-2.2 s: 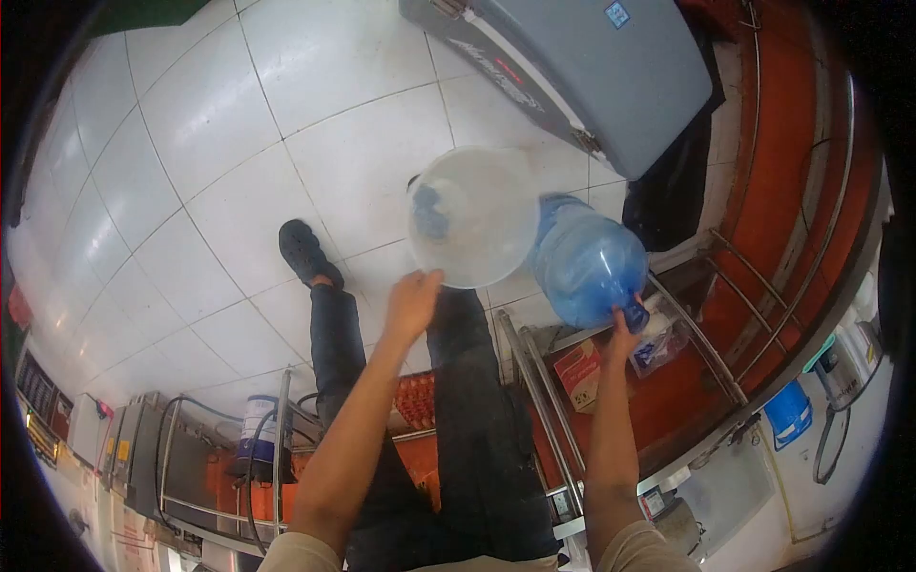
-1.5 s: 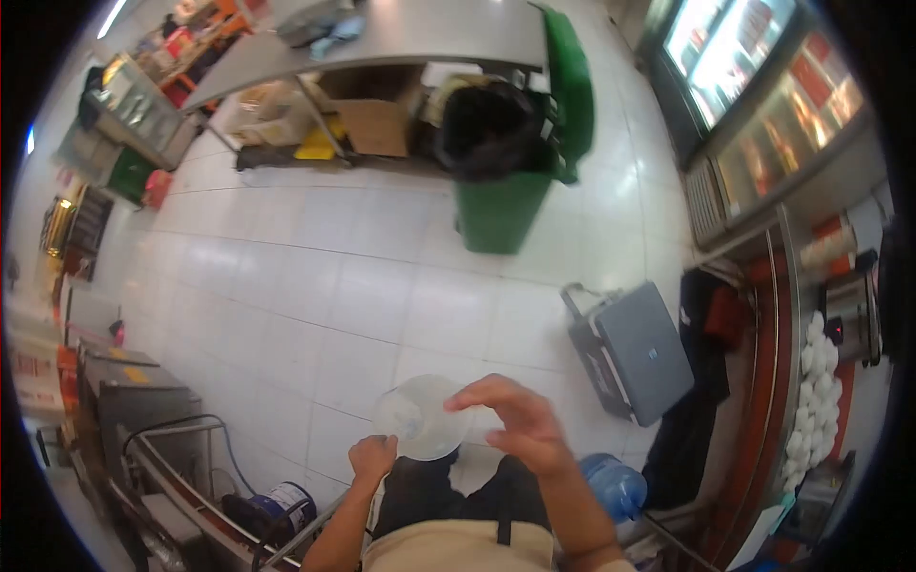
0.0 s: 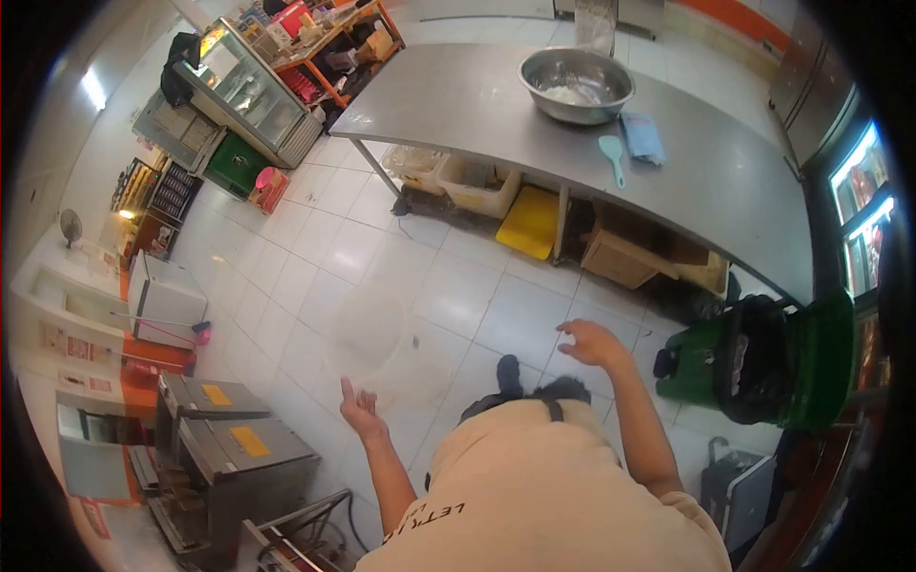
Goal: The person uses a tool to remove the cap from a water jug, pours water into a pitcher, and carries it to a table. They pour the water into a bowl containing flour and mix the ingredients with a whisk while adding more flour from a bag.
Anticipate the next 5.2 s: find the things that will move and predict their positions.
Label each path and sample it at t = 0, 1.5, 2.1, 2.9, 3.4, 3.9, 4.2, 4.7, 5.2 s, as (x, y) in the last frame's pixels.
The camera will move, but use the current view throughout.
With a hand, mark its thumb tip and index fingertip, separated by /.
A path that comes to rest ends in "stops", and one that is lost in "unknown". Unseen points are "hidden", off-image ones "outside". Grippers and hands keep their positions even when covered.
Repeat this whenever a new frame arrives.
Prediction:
translucent plastic pitcher: (389, 347) (508, 42) (508, 41) (509, 44) (506, 45) (505, 48) (503, 49) (500, 38) (501, 47)
metal whisk: (584, 92) (580, 45) (586, 41) (586, 46) (584, 44) (588, 32) stops
left hand: (341, 381)/(354, 381) (489, 20)/(477, 23) (507, 18)/(495, 20) (507, 22)/(495, 24) stops
right hand: (563, 348)/(562, 331) (594, 83)/(603, 89) (598, 88)/(606, 85) (607, 90)/(614, 92) (600, 91)/(610, 91) (607, 83)/(616, 82) stops

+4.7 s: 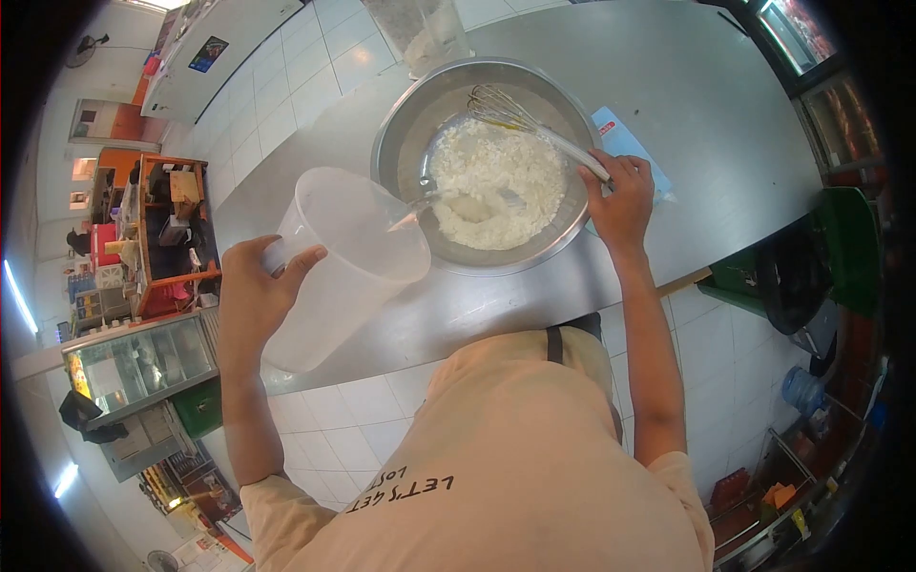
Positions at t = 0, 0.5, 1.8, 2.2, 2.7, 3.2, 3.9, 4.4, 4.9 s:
translucent plastic pitcher: (346, 262) (358, 259) (342, 260) (327, 251) (306, 238) stops
steel mixing bowl: (485, 166) (485, 166) (486, 166) (483, 166) (483, 166) (486, 169) (491, 193) stops
metal whisk: (537, 127) (544, 133) (547, 147) (545, 139) (540, 181) (518, 186) (565, 194) (537, 207) (505, 213)
left hand: (323, 250)/(295, 260) (317, 243)/(293, 242) (302, 261)/(275, 266) (273, 300)/(268, 295) (296, 306)/(296, 300) (428, 251)/(441, 246) (429, 277)/(435, 269) stops
right hand: (586, 170)/(597, 155) (589, 174)/(602, 160) (591, 177)/(603, 169) (595, 110)/(587, 123) (627, 133)/(619, 164) (594, 125)/(596, 157) (649, 130)/(644, 157) (608, 136)/(607, 171) (579, 150)/(580, 183)

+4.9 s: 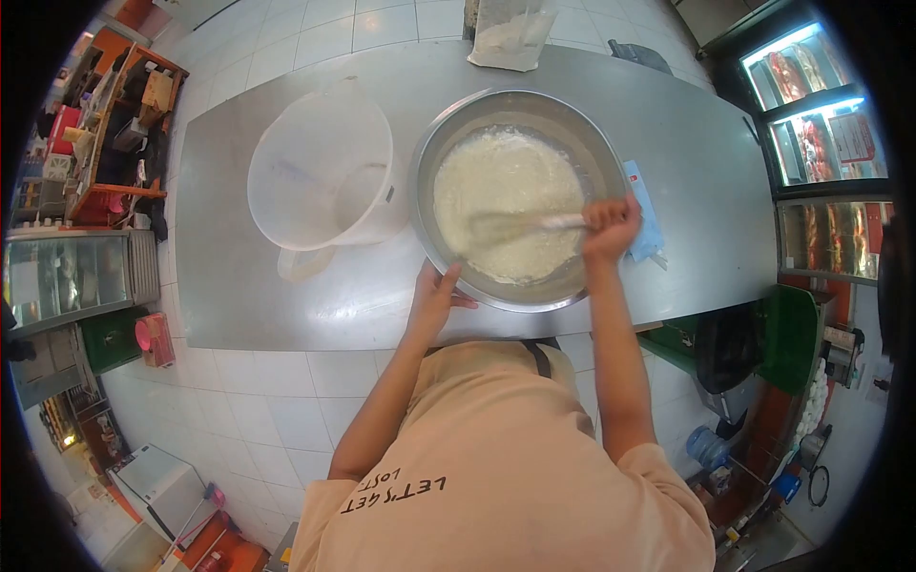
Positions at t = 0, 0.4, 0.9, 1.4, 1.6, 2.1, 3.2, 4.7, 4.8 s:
metal whisk: (544, 223) (572, 167) (583, 167) (606, 186) (553, 186) (549, 171) (545, 188) (603, 184) (576, 170)
right hand: (632, 195)/(621, 221) (660, 158)/(646, 174) (672, 155)/(660, 173) (698, 178)/(685, 194) (646, 184)/(632, 199) (640, 168)/(627, 183) (641, 174)/(629, 190) (696, 184)/(680, 197) (666, 169)/(651, 182)

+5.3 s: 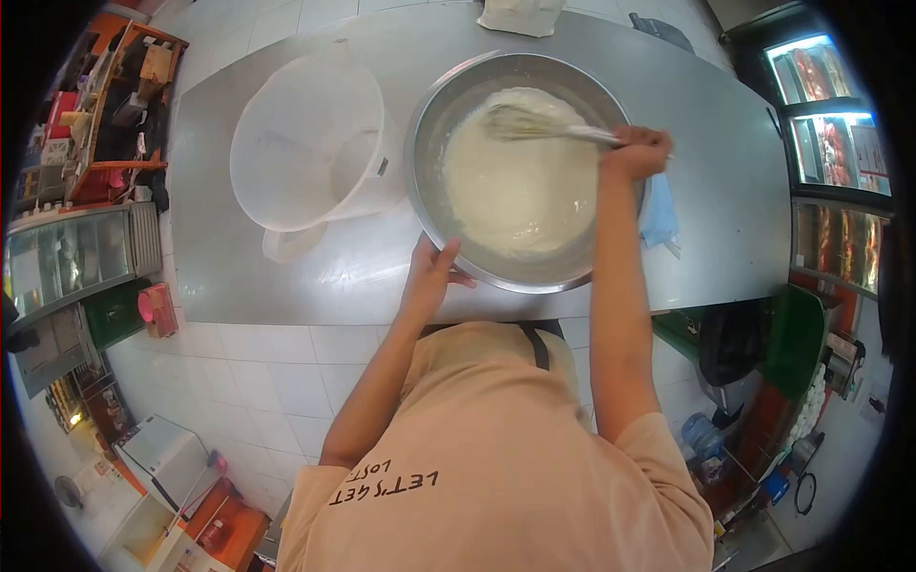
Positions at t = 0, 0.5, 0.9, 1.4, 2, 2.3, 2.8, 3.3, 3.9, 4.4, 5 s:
metal whisk: (567, 130) (605, 127) (627, 193) (597, 207) (617, 183) (550, 117) (578, 113) (613, 128) (599, 126) (607, 127) (583, 112)
right hand: (672, 140)/(654, 152) (707, 135)/(690, 147) (722, 176)/(707, 195) (691, 173)/(680, 195) (706, 143)/(694, 163) (651, 94)/(637, 118) (679, 104)/(662, 120) (711, 114)/(697, 129) (700, 127)/(682, 136) (702, 130)/(687, 138) (683, 106)/(667, 119)

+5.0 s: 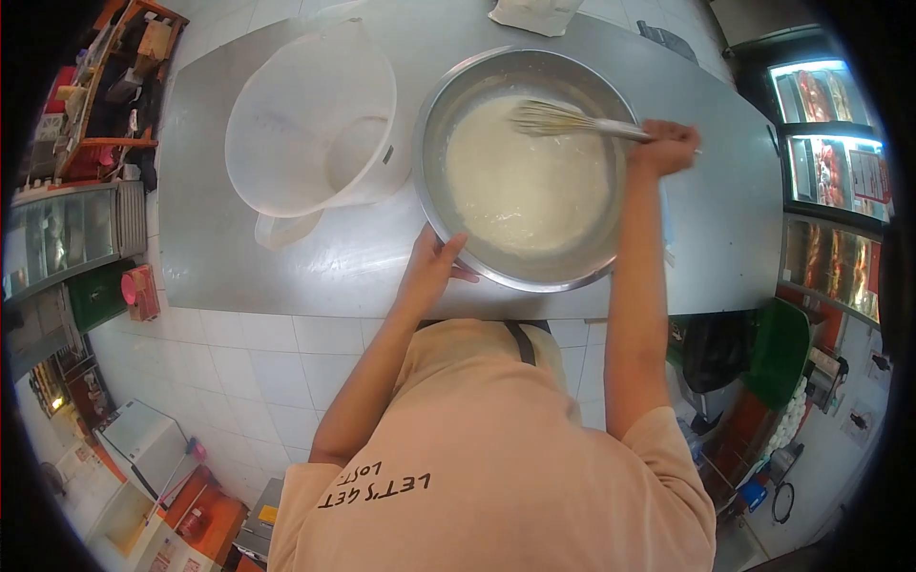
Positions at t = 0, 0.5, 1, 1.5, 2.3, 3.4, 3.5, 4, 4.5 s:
metal whisk: (593, 126) (621, 143) (633, 166) (629, 190) (566, 128) (548, 154) (576, 203) (566, 194) (559, 189)
right hand: (694, 129)/(677, 141) (724, 139)/(706, 154) (731, 166)/(715, 175) (723, 169)/(709, 181) (673, 130)/(656, 142) (649, 131)/(637, 149) (668, 156)/(659, 177) (667, 176)/(652, 193) (665, 168)/(647, 187)

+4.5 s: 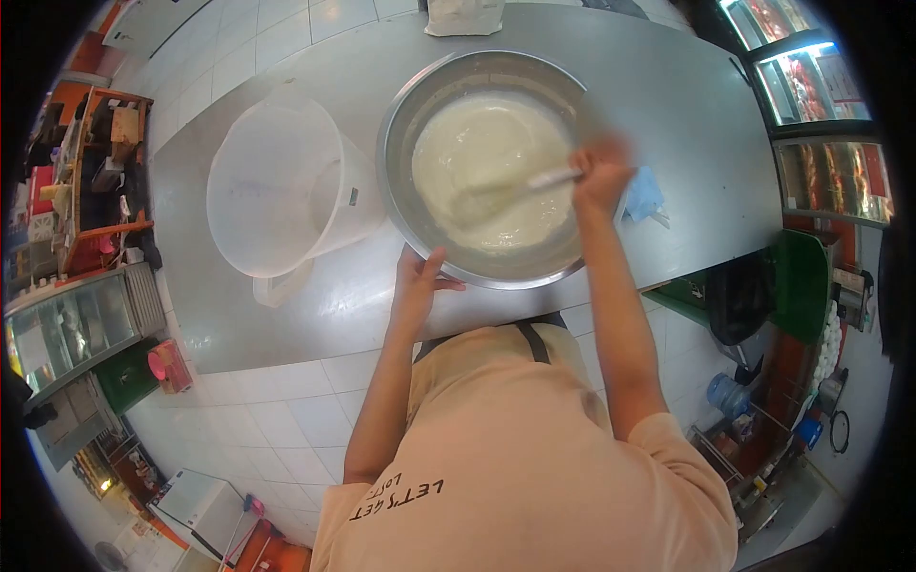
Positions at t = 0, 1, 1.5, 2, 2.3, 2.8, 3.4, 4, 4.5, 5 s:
metal whisk: (527, 184) (510, 134) (544, 111) (570, 118) (550, 196) (505, 165) (545, 180) (593, 165) (555, 181) (570, 175)
left hand: (442, 244)/(440, 238) (440, 246)/(440, 237) (442, 245)/(441, 238) (443, 245)/(439, 236) (442, 245)/(439, 238) (443, 244)/(440, 237) (441, 245)/(439, 237) (442, 244)/(440, 236) (444, 244)/(436, 235) outside
right hand: (626, 134)/(612, 158) (624, 104)/(608, 122) (639, 76)/(627, 94) (670, 87)/(657, 106) (622, 119)/(620, 146) (604, 109)/(596, 128) (636, 125)/(629, 145) (658, 98)/(655, 123) (643, 126)/(637, 151) (658, 121)/(649, 144)

